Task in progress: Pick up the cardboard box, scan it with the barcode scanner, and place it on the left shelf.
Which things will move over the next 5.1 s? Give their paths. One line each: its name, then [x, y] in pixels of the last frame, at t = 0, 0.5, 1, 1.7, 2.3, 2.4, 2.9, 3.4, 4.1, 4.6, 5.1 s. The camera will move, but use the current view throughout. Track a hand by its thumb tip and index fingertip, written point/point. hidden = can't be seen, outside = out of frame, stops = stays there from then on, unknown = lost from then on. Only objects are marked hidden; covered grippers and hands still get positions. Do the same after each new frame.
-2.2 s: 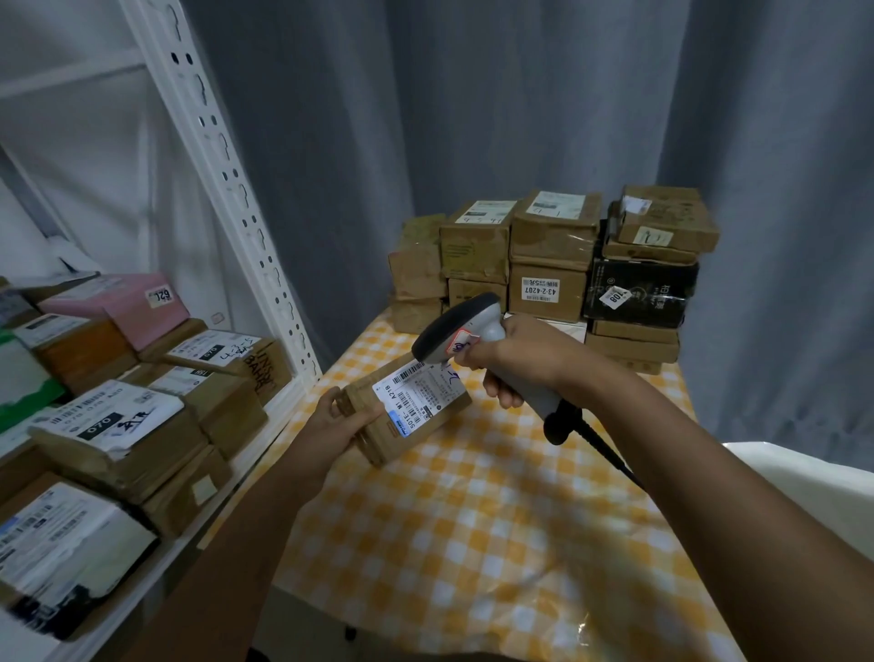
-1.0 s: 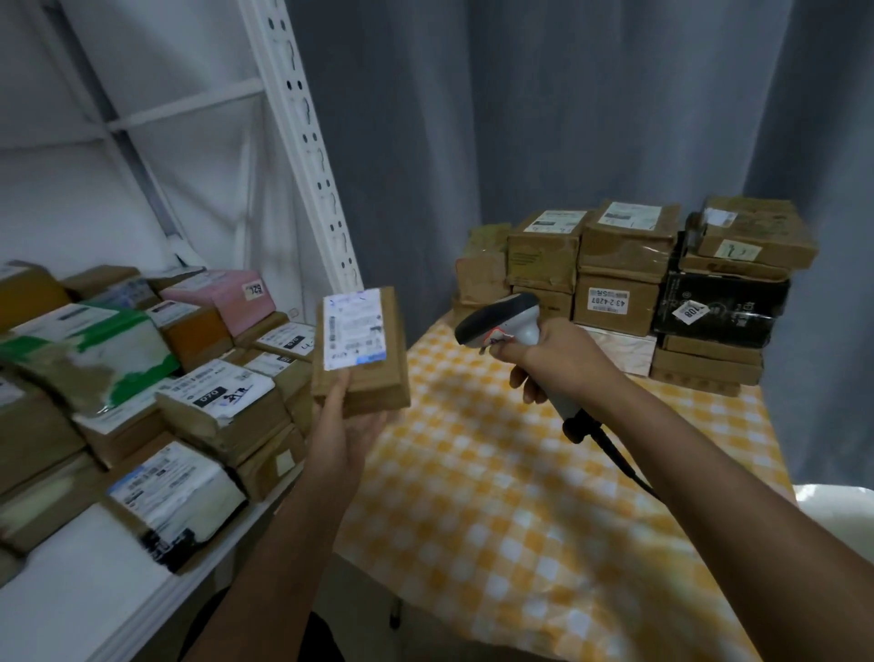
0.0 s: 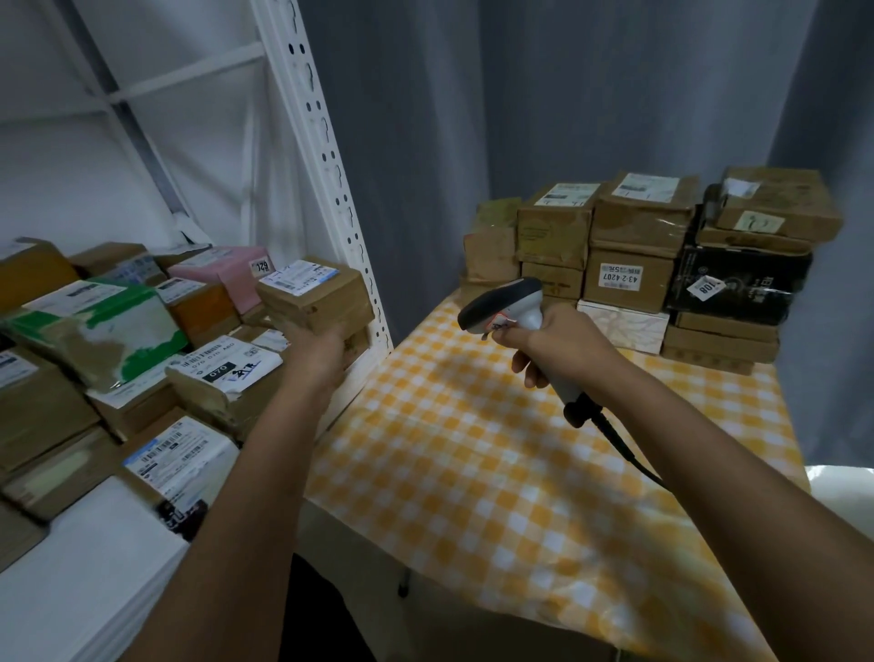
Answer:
handheld barcode scanner: [516, 313] [515, 318] [538, 313] [661, 273] [672, 280] [672, 281] [666, 285] [603, 310] [531, 346] [520, 330] [519, 293]
cardboard box with blue-striped label: [317, 299] [305, 296] [294, 296] stops
cardboard box marked 4-3-41 in red: [557, 224] [557, 224] [557, 224] [557, 224] [568, 221] [567, 222] [560, 189] [480, 379] [470, 396] [462, 372] [448, 357]
left hand: [351, 318]/[312, 307] [346, 346]/[342, 316] [383, 340]/[383, 309] [575, 238]/[536, 198] [603, 229]/[563, 205] [600, 227]/[562, 205] [571, 212]/[530, 174] [501, 413]/[450, 354] [440, 385]/[453, 389] [460, 410]/[422, 367] [457, 407]/[419, 370]
right hand: [496, 330]/[501, 339] [497, 335]/[508, 352] [521, 330]/[529, 345] [641, 288]/[649, 299] [649, 292]/[651, 306] [650, 292]/[653, 306] [645, 300]/[651, 313] [585, 326]/[590, 337] [512, 355]/[521, 373] [501, 348]/[513, 359] [495, 310]/[498, 325]

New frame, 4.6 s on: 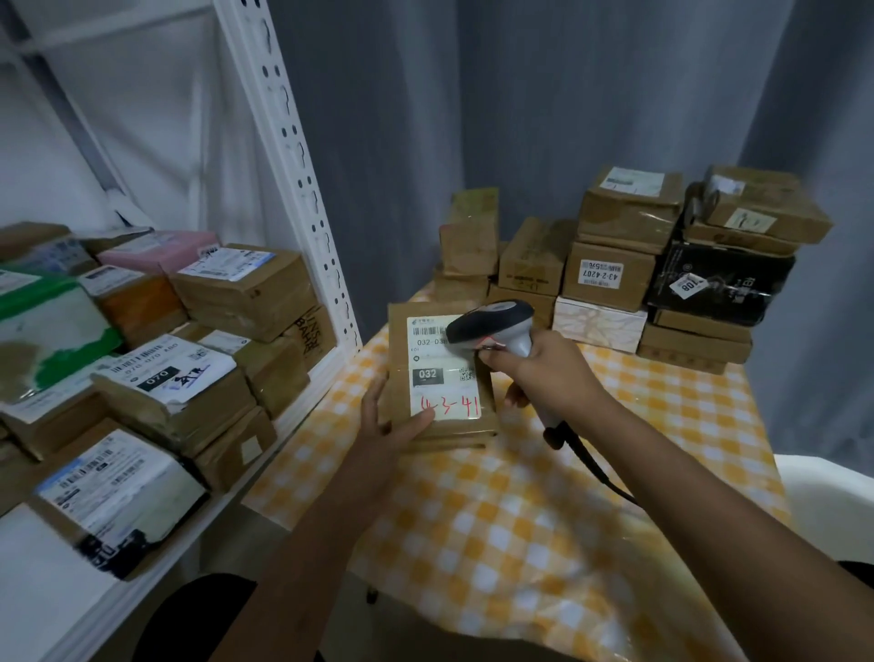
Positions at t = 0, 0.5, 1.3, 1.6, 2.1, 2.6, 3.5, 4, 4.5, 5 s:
handheld barcode scanner: [504, 332] [506, 293] [509, 295] [491, 301] [334, 239] [254, 377] [229, 454] [314, 418] [594, 292] [597, 294]
cardboard box marked 4-3-41 in red: [440, 375] [424, 358] [427, 357] [416, 355] [172, 266] outside [5, 540] [46, 569] stops
left hand: [438, 418]/[395, 370] [434, 413]/[392, 372] [438, 408]/[394, 366] [436, 400]/[389, 368] [205, 362]/[114, 332] outside outside [170, 499]/[147, 437] [453, 371]/[447, 336] [502, 230]/[444, 202]
right hand: [483, 351]/[496, 362] [480, 312]/[482, 327] [484, 315]/[487, 333] [464, 322]/[469, 345] [289, 262]/[337, 294] [233, 410]/[267, 415] [207, 489]/[249, 482] [293, 446]/[324, 450] [573, 310]/[589, 327] [582, 310]/[589, 319]

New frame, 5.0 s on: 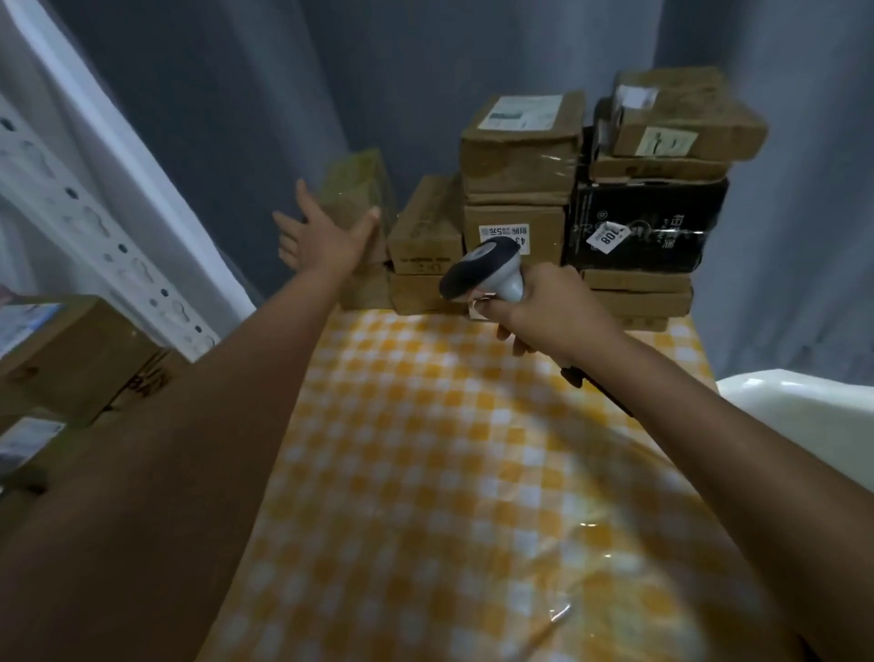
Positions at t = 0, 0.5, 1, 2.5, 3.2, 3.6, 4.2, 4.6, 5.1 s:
handheld barcode scanner: [494, 276] [500, 285] [445, 334] [421, 335] [403, 361] [368, 362] [376, 364] [369, 369] [369, 365]
long taped cardboard box with red marks: [355, 202] [345, 208] [293, 415] [362, 442] [335, 432] [344, 442] [343, 461] [348, 458] [349, 457]
left hand: [378, 206]/[300, 183] [355, 200]/[287, 173] [300, 456]/[179, 403] [340, 455]/[317, 413] [332, 481]/[240, 405] [338, 499]/[263, 414] [334, 552]/[255, 409] [341, 539]/[260, 410] [347, 534]/[261, 412]
right hand: [479, 300]/[492, 308] [486, 307]/[499, 319] [428, 361]/[445, 371] [393, 368]/[413, 391] [373, 396]/[395, 399] [349, 400]/[367, 403] [364, 413]/[392, 412] [362, 418]/[401, 419] [358, 418]/[402, 414]

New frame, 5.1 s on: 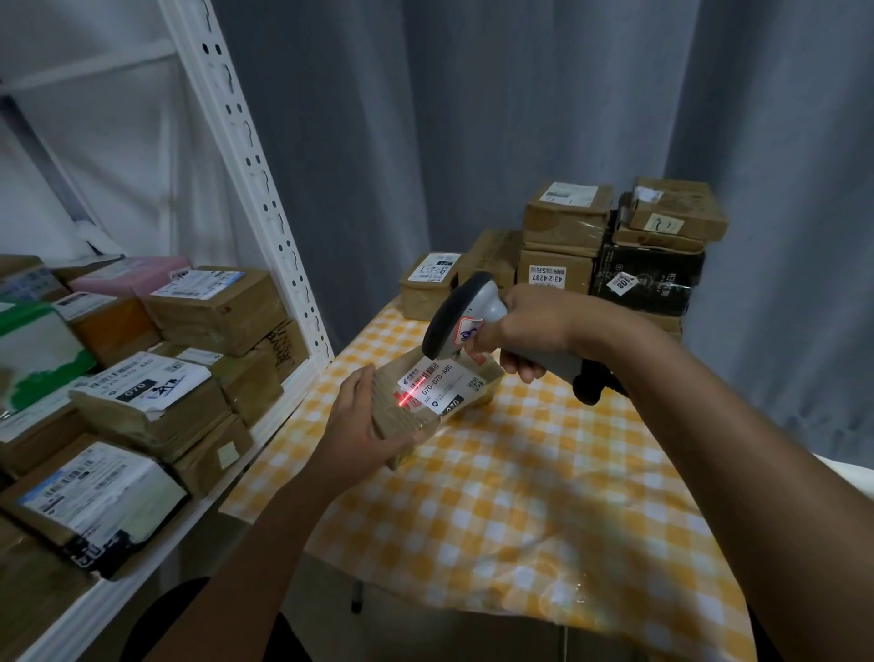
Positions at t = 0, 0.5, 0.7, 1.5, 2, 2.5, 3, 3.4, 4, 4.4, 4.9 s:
handheld barcode scanner: [475, 317] [482, 305] [493, 299] [373, 270] [124, 453] [133, 487] [152, 480] [179, 455] [494, 316] [544, 318] [536, 319]
long taped cardboard box with red marks: [432, 394] [442, 395] [457, 414] [227, 312] outside outside outside outside hidden hidden hidden
left hand: [431, 437]/[371, 361] [429, 427]/[389, 370] [420, 405]/[416, 381] [211, 353]/[186, 342] outside outside outside outside [397, 389]/[400, 371] [444, 321]/[427, 314] [450, 286]/[415, 271]
right hand: [468, 342]/[486, 353] [473, 332]/[487, 349] [478, 326]/[494, 337] [343, 291]/[377, 312] [114, 498]/[158, 478] [125, 526]/[171, 503] [139, 510]/[188, 510] [162, 490]/[217, 494] [482, 338]/[496, 348] [531, 333]/[537, 339] [524, 331]/[530, 342]

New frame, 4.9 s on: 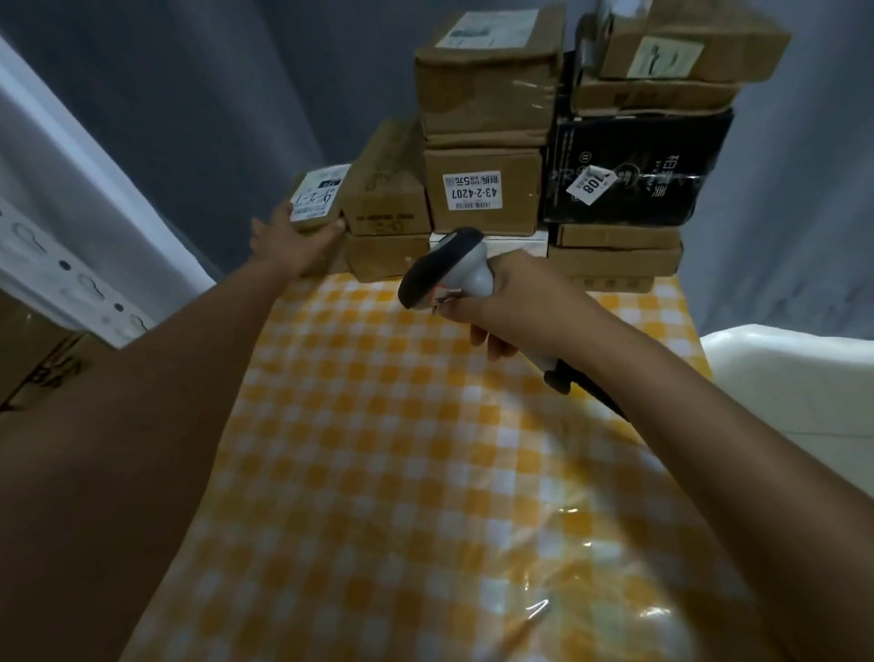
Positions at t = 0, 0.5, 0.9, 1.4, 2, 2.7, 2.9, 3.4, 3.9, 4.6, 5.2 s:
handheld barcode scanner: [457, 273] [455, 270] [418, 323] [320, 374] [301, 413] [304, 393] [280, 380] [262, 419] [301, 417] [241, 421] hidden
small cardboard box with black handwriting: [317, 216] [301, 250] [270, 391] [264, 481] [242, 520] [234, 477] [212, 437] [235, 430] [240, 427] [202, 452] hidden
left hand: [341, 222]/[289, 205] [312, 248]/[256, 229] [268, 414]/[193, 360] [225, 484]/[164, 440] [209, 575]/[203, 484] [186, 550]/[184, 486] [203, 500]/[159, 457] [243, 505]/[211, 443] [242, 500]/[237, 456] [192, 501]/[212, 474] outside
right hand: [441, 299]/[455, 313] [438, 297]/[450, 304] [399, 358]/[424, 373] [287, 423]/[315, 428] [275, 454]/[312, 470] [275, 440]/[308, 441] [248, 435]/[288, 432] [240, 484]/[277, 511] [273, 494]/[323, 494] [209, 498]/[251, 483] unknown

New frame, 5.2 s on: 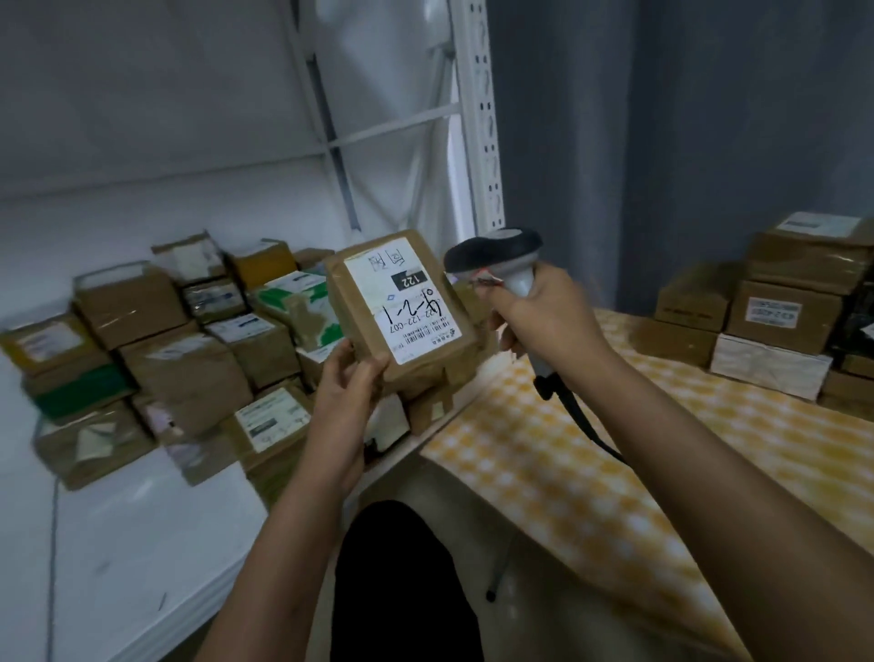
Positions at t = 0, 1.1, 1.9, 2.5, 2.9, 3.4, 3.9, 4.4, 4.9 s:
handheld barcode scanner: [505, 262] [442, 353] [461, 372] [758, 324] [831, 335] [809, 341] [807, 346] [790, 352] [744, 385]
small cardboard box with black handwriting: [402, 308] [275, 392] [237, 392] hidden hidden hidden hidden hidden hidden
narrow printed cardboard box: [699, 296] [699, 296] [699, 296] [699, 296] [699, 296] [697, 291] [698, 291] [654, 305] [622, 366]
left hand: [382, 355]/[358, 335] [220, 370]/[211, 381] [323, 394]/[309, 352] [613, 385]/[619, 359] [697, 293]/[653, 284] [718, 309]/[682, 282] [721, 313]/[679, 284] [611, 306]/[632, 308] [580, 366]/[573, 350]
right hand: [477, 283]/[490, 303] [421, 375]/[431, 395] [443, 392]/[455, 400] [734, 343]/[744, 358] [804, 347]/[809, 351] [785, 351]/[791, 366] [785, 356]/[793, 367] [767, 361]/[767, 371] [726, 395]/[729, 408]

